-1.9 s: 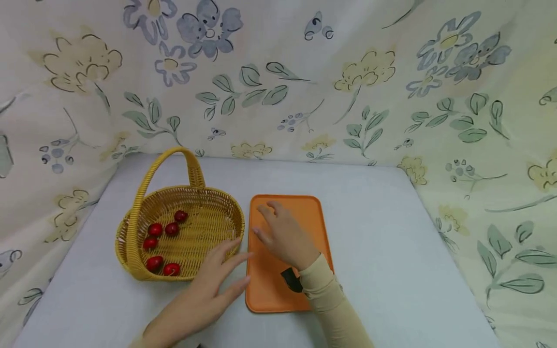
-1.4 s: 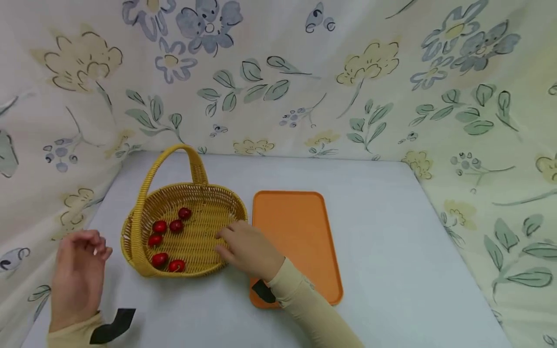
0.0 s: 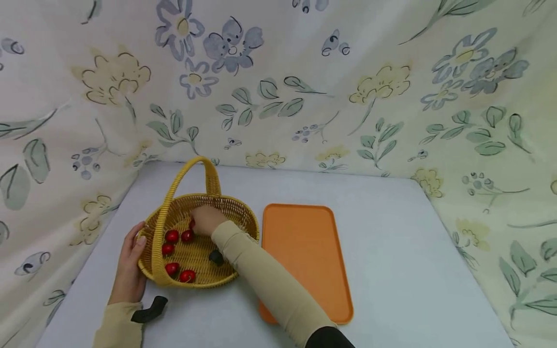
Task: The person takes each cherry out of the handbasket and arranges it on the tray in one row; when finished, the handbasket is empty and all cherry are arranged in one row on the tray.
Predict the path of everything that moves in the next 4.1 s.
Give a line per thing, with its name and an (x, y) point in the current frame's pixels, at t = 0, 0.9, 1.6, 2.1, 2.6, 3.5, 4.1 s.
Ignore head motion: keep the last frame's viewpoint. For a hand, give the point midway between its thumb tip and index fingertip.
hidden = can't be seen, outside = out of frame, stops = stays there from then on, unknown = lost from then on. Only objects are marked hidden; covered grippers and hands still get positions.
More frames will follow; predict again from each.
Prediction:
dark red cherry: (192, 225) (284, 281) (274, 296) (274, 297) (270, 296) stops
right hand: (195, 227) (282, 276) (275, 301) (290, 282) (276, 294) (273, 262) (187, 231)

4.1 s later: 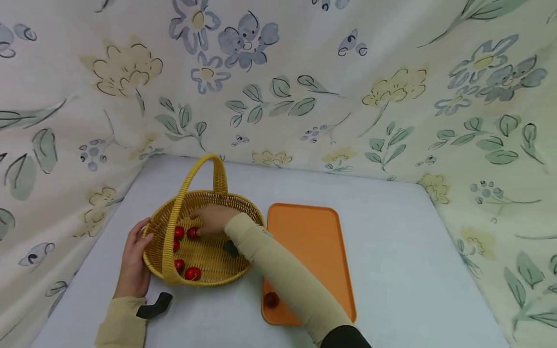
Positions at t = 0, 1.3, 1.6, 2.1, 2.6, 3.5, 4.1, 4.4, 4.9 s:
dark red cherry: (193, 233) (275, 231) (297, 259) (293, 290) (287, 302) stops
right hand: (193, 229) (268, 237) (290, 263) (287, 295) (283, 304) (274, 288) (189, 265) (182, 278) (187, 280)

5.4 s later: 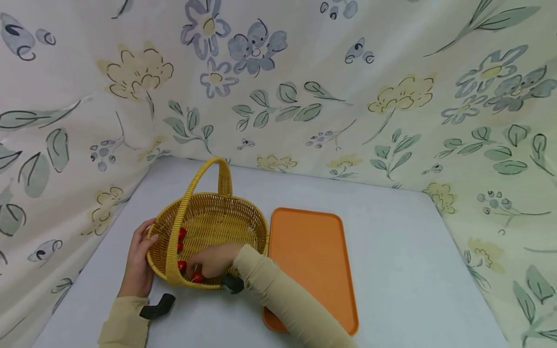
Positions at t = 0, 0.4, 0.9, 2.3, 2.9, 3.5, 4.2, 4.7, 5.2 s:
red cherry with dark patch: (198, 277) (202, 266) (293, 248) (305, 306) (301, 306) hidden hidden hidden hidden
red cherry: (182, 233) (182, 233) (182, 233) (182, 233) (182, 233) (182, 233) hidden hidden (237, 246)
right hand: (195, 278) (199, 273) (286, 251) (299, 310) (297, 310) (273, 286) (168, 235) (180, 247) (227, 252)

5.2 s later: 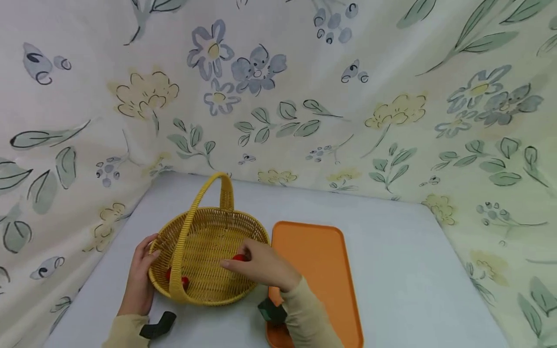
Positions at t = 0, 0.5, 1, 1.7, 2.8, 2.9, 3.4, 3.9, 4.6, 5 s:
red cherry: (239, 259) (325, 281) (326, 311) (319, 329) hidden hidden hidden (319, 330) stops
red cherry: (184, 282) (184, 282) (184, 282) (184, 282) (184, 282) (184, 282) (184, 282) (187, 285) (189, 289) (201, 274)
right hand: (230, 265) (313, 279) (322, 313) (313, 332) (268, 305) (245, 298) (183, 273) (169, 287) (181, 292) (198, 281)

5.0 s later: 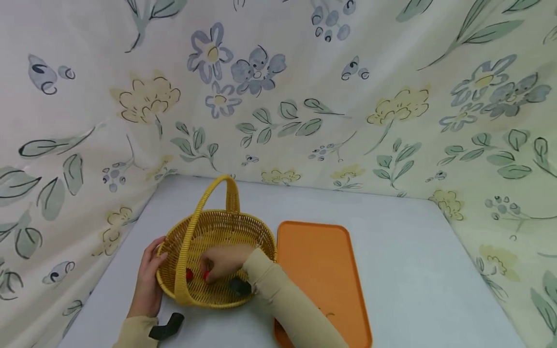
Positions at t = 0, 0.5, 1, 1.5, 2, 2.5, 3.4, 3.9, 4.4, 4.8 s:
red cherry: (207, 276) (287, 254) (338, 308) (350, 327) (342, 330) stops
red cherry: (189, 275) (189, 275) (189, 275) (189, 275) (189, 275) (189, 275) (189, 275) (194, 266) (199, 258) (203, 251)
right hand: (204, 282) (279, 256) (332, 309) (345, 331) (337, 336) (333, 335) (268, 280) (180, 270) unknown

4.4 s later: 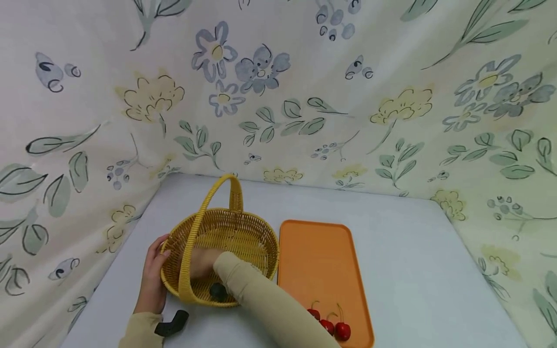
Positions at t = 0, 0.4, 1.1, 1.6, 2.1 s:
red cherry: (201, 256) (206, 249) (357, 289) (368, 310) (363, 325)

